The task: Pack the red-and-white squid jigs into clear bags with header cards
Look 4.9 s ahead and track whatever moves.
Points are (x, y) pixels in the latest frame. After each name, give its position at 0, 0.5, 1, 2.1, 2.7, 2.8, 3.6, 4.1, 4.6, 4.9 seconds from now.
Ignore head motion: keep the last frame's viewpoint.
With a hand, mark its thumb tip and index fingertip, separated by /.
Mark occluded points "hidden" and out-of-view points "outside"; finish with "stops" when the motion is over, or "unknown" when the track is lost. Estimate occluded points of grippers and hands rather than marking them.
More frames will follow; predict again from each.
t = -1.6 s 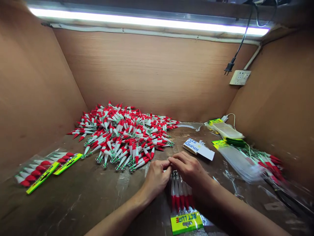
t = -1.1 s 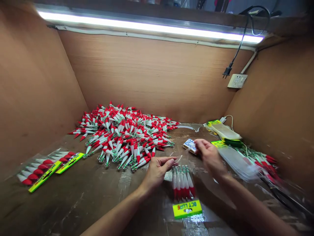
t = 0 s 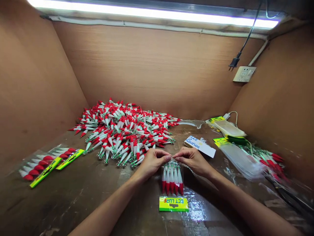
filled bag of squid jigs with yellow header: (173, 185) (174, 186) (182, 191) (181, 200) (175, 186) (175, 184) (106, 169) (44, 156) stops
white cardboard sleeve with blue lettering: (200, 146) (200, 146) (200, 146) (200, 146) (200, 146) (200, 146) (186, 160) (174, 183) (172, 183) (172, 178)
left hand: (172, 157)/(172, 158) (173, 167)/(173, 164) (180, 189)/(175, 160) (182, 186)/(181, 171) (184, 176)/(182, 170) (182, 174)/(182, 170) unknown
right hand: (176, 159)/(174, 158) (178, 162)/(175, 163) (184, 167)/(178, 167) (193, 188)/(185, 171) (189, 181)/(179, 153) (187, 177)/(179, 154) (192, 156)/(188, 155) (151, 126)/(151, 127) (143, 125)/(146, 124) (154, 121)/(155, 120)

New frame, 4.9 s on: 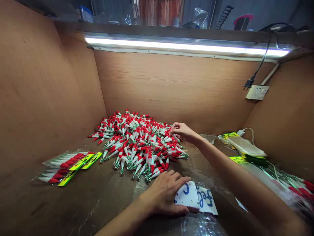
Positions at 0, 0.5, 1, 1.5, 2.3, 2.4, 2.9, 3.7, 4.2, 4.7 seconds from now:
white cardboard sleeve with blue lettering: (191, 197) (193, 190) (192, 186) (188, 185) (191, 191) (191, 190) (190, 191) (191, 189) stops
red-and-white squid jig: (171, 130) (202, 166) (207, 173) (204, 181) (199, 197) stops
red-and-white squid jig: hidden hidden hidden hidden hidden hidden (172, 140) (202, 139) (210, 146) (206, 153)
red-and-white squid jig: hidden hidden hidden hidden hidden hidden hidden (198, 144) (206, 149) (197, 176)
left hand: (190, 216)/(191, 180) (189, 205)/(191, 176) (188, 200)/(190, 173) (187, 198)/(189, 172) (191, 210)/(189, 177) (190, 211)/(189, 177) (189, 212)/(190, 177) (187, 207)/(191, 177) (192, 203)/(191, 174) (186, 206)/(190, 176)
right hand: (170, 133)/(170, 132) (209, 160)/(204, 161) (209, 165)/(209, 173) (198, 190)/(195, 191) (169, 144)/(176, 150) (163, 144)/(170, 147) (172, 140)/(172, 142) (207, 143)/(207, 145) (215, 154)/(214, 157) (214, 161)/(214, 166)

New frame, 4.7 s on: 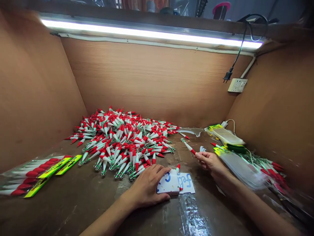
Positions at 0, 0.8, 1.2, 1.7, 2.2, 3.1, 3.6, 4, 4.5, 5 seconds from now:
red-and-white squid jig: (189, 147) (195, 168) (195, 162) (194, 156) (194, 156) (185, 174) (181, 175) (180, 175) (181, 181) (181, 181)
red-and-white squid jig: (178, 169) (178, 169) (182, 171) (181, 175) (181, 183) stops
left hand: (168, 201)/(172, 171) (165, 205)/(173, 173) (165, 202)/(173, 169) (166, 194)/(171, 163) (167, 196)/(171, 162) (168, 198)/(171, 163) (168, 196)/(171, 163) (167, 197)/(171, 163) stops
right hand: (196, 154)/(196, 159) (200, 165)/(201, 166) (185, 169)/(185, 170) (181, 175)/(177, 174) (183, 182)/(180, 180) (192, 177)/(190, 176) (184, 178)/(183, 178) (183, 177)/(183, 178) (188, 171)/(184, 169) unknown

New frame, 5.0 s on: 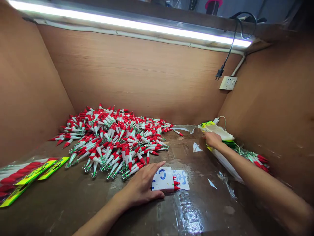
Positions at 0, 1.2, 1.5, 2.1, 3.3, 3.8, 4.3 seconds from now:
red-and-white squid jig: (178, 132) (178, 132) (178, 132) (178, 132) (175, 172) stops
left hand: (161, 198)/(165, 163) (163, 196)/(166, 163) (162, 198)/(165, 163) (162, 200)/(164, 163) (162, 196)/(166, 163) (164, 195)/(168, 171) (166, 199)/(169, 170)

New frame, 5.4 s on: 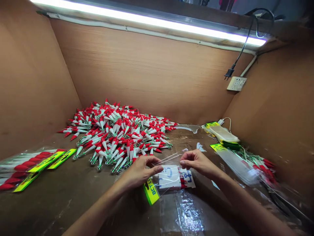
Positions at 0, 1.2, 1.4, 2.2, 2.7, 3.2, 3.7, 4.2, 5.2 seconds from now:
white cardboard sleeve with blue lettering: (173, 178) (201, 178) (202, 178) (208, 191) (204, 188) (207, 187) (203, 188) (201, 190) (197, 187)
clear bag with yellow header card: (164, 178) (165, 166) (171, 172) (169, 171) (165, 176) (169, 175) (165, 171) (165, 173) (162, 177)
left hand: (163, 167)/(162, 167) (158, 166)/(163, 163) (166, 174)/(169, 174) (174, 190)/(173, 181) (190, 207)/(185, 182) (182, 191)/(185, 193) (178, 181)/(182, 173) (184, 185)/(185, 186) (193, 219)/(190, 172)
right hand: (180, 163)/(181, 166) (202, 184)/(205, 181) (206, 182)/(207, 172) (218, 206)/(206, 174) (217, 205)/(200, 169) (217, 205)/(201, 168) (210, 205)/(197, 171) (206, 207)/(195, 173) (199, 205)/(192, 186)

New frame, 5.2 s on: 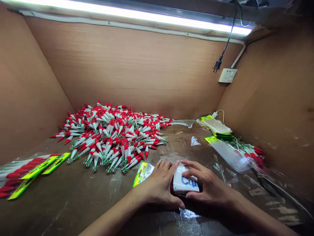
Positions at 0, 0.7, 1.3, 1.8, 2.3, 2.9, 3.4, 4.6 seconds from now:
white cardboard sleeve with blue lettering: (185, 180) hidden (165, 143) (182, 116) (176, 139) stops
clear bag with yellow header card: (152, 174) (162, 183) (163, 165) (163, 172) (163, 172) (168, 153) (166, 151) (154, 140)
left hand: (185, 209)/(182, 166) (157, 163)/(175, 152) (160, 163)/(173, 147) (165, 165)/(172, 146) (165, 164)/(174, 148) (168, 148)/(167, 148) (166, 145)/(164, 147) (157, 139)/(156, 139)
right hand: (190, 196)/(184, 179) (163, 145)/(153, 127) (166, 134)/(163, 120) (184, 111)/(188, 100) (165, 140)/(165, 142) (173, 126)/(174, 130) (171, 121)/(170, 128) (156, 141)/(157, 143)

